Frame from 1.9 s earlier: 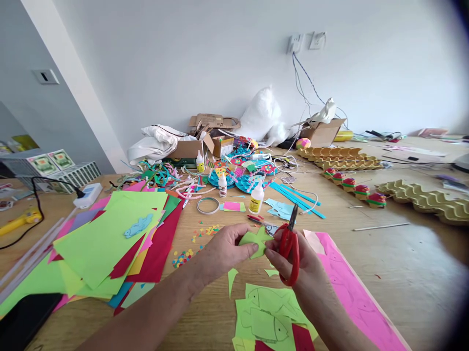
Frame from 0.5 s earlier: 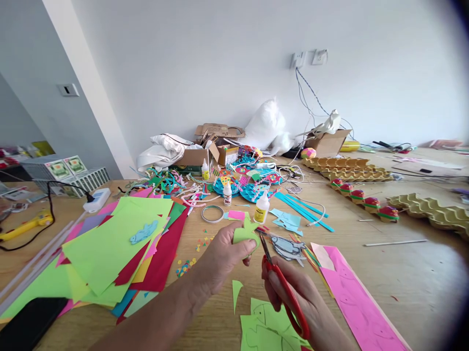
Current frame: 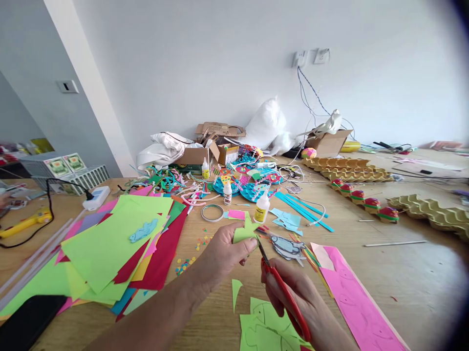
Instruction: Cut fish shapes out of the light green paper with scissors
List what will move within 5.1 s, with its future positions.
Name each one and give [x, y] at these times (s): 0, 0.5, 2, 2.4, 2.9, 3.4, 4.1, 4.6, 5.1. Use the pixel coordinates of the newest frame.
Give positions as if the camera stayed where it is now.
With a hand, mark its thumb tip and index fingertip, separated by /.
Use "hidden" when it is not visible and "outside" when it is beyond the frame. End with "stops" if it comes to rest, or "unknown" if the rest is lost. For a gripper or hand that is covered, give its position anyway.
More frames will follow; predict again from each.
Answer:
red-handled scissors: [278, 281] [300, 262] [287, 275] [274, 288] [277, 292] [275, 292] [276, 290] stops
light green paper fish cutout: [246, 232] [259, 249] [243, 231] [234, 223] [237, 226] stops
left hand: [261, 239]/[252, 247] [271, 262]/[270, 262] [251, 236]/[251, 240] [242, 227]/[243, 234] [243, 234]/[247, 245] [243, 235]/[247, 247] [242, 236]/[247, 246] [240, 237]/[246, 243] [242, 235]/[246, 242]
right hand: [262, 270]/[271, 292] [274, 260]/[281, 258] [270, 263]/[277, 289] [253, 278]/[269, 305] [253, 282]/[271, 308] [255, 278]/[269, 309] [253, 279]/[269, 309] stops

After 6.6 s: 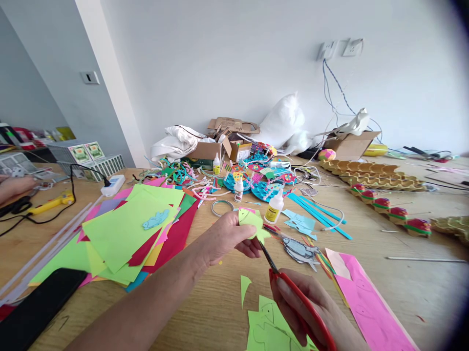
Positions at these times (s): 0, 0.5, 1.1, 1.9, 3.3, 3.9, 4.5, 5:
red-handled scissors: [289, 288] [289, 287] [290, 287] [288, 286] [288, 285] [288, 286] [316, 262] [317, 261]
light green paper fish cutout: [252, 223] [254, 224] [254, 225] [254, 226] [256, 227] [256, 226] [273, 248] [285, 253]
left hand: [261, 232]/[263, 241] [260, 233]/[265, 241] [262, 234]/[267, 240] [262, 233]/[266, 241] [268, 236]/[268, 244] [266, 233]/[267, 242] [270, 255]/[275, 257] [287, 275]/[296, 269]
right hand: [268, 274]/[283, 309] [270, 274]/[283, 310] [271, 273]/[283, 310] [266, 276]/[279, 307] [265, 276]/[280, 305] [269, 275]/[281, 307] [287, 261]/[293, 257] [289, 260]/[297, 257]

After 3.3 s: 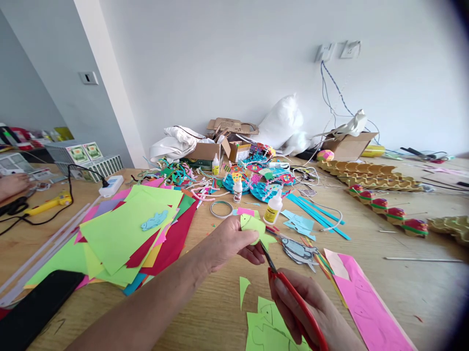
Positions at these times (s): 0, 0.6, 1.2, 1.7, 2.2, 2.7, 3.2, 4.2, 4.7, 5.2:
red-handled scissors: [287, 287] [287, 287] [315, 263] stops
light green paper fish cutout: [255, 228] [254, 227] [272, 248] [284, 254] [285, 255] [288, 256] [288, 258] stops
left hand: [267, 237]/[267, 245] [264, 234]/[265, 243] [269, 256]/[274, 258] [286, 276]/[295, 270] [280, 271]/[278, 280] [277, 266]/[282, 273] [279, 266]/[281, 273] [287, 266]/[287, 268] [289, 266]/[287, 269] [283, 271]/[274, 272]
right hand: [264, 277]/[279, 307] [268, 276]/[280, 309] [285, 262]/[292, 258] [288, 261]/[295, 258] [287, 260]/[296, 259] [287, 260]/[293, 259] [284, 264]/[291, 266] [288, 258]/[293, 261] [289, 259]/[295, 262] [286, 261]/[293, 260]

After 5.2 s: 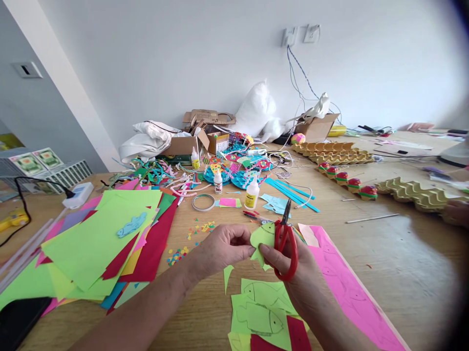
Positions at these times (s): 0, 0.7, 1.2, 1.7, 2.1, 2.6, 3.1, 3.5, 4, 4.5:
red-handled scissors: [284, 240] [288, 236] [295, 231] [292, 232] [290, 234] [275, 240] [284, 237] [288, 236] [274, 251] [265, 262]
light green paper fish cutout: [263, 239] [266, 235] [274, 229] [272, 228] [270, 230] [256, 233] [250, 230] [252, 242] [238, 227] [233, 219]
left hand: [257, 251]/[250, 254] [249, 244]/[246, 245] [237, 250]/[243, 253] [217, 235]/[224, 240] [244, 233]/[240, 237] [253, 235]/[251, 237] [252, 238]/[249, 235] [255, 251]/[252, 251] [250, 233]/[245, 231] [245, 224]/[240, 225]
right hand: [258, 242]/[266, 240] [261, 238]/[272, 242] [266, 232]/[278, 240] [267, 231]/[276, 238] [265, 233]/[273, 236] [254, 245]/[260, 239] [262, 237]/[270, 233] [264, 236]/[273, 233] [261, 240]/[264, 253] [250, 257]/[264, 273]

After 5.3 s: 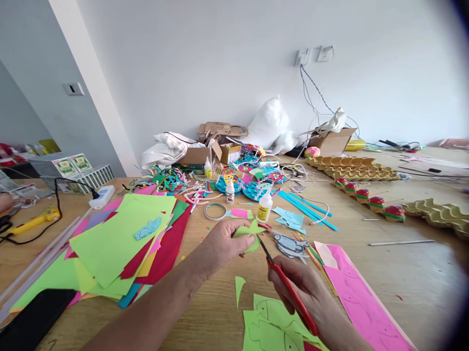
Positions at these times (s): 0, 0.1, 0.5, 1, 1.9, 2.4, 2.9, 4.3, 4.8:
red-handled scissors: [281, 278] [281, 278] [282, 278] [282, 279] [283, 280] [283, 280] [282, 279] [292, 268] [294, 260]
light green paper fish cutout: [249, 234] [249, 234] [249, 234] [249, 235] [248, 235] [248, 235] [248, 235] [245, 239] [259, 263]
left hand: [260, 238]/[257, 243] [260, 237]/[256, 243] [257, 238]/[253, 243] [255, 237]/[253, 243] [254, 239]/[252, 244] [255, 239]/[249, 245] [255, 240]/[257, 244] [253, 243]/[248, 246] [263, 266]/[256, 269]
right hand: [264, 271]/[280, 291] [264, 271]/[280, 292] [265, 269]/[277, 291] [264, 269]/[275, 291] [263, 269]/[277, 294] [264, 268]/[276, 295] [262, 271]/[278, 295] [275, 258]/[280, 278] [271, 264]/[278, 261]

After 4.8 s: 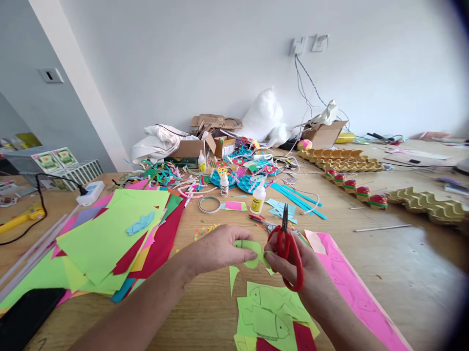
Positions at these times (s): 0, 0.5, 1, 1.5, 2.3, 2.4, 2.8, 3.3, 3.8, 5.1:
red-handled scissors: [285, 248] [283, 251] [278, 258] [272, 268] [270, 270] [271, 271] [271, 269] [272, 270] stops
light green paper fish cutout: [251, 253] [250, 252] [249, 244] [246, 239] [246, 239] [246, 240] [246, 240] [246, 241] stops
left hand: [256, 255]/[249, 258] [255, 249]/[253, 252] [253, 235]/[249, 244] [250, 229]/[248, 240] [249, 231]/[247, 239] [249, 230]/[247, 239] [249, 231]/[245, 239] [249, 231]/[244, 239] [249, 231]/[245, 240] [249, 235]/[243, 244]
right hand: [263, 252]/[270, 250] [262, 254]/[270, 248] [260, 244]/[269, 262] [256, 257]/[266, 278] [253, 256]/[262, 278] [253, 257]/[262, 279] [253, 257]/[264, 279] [254, 257]/[265, 280] stops

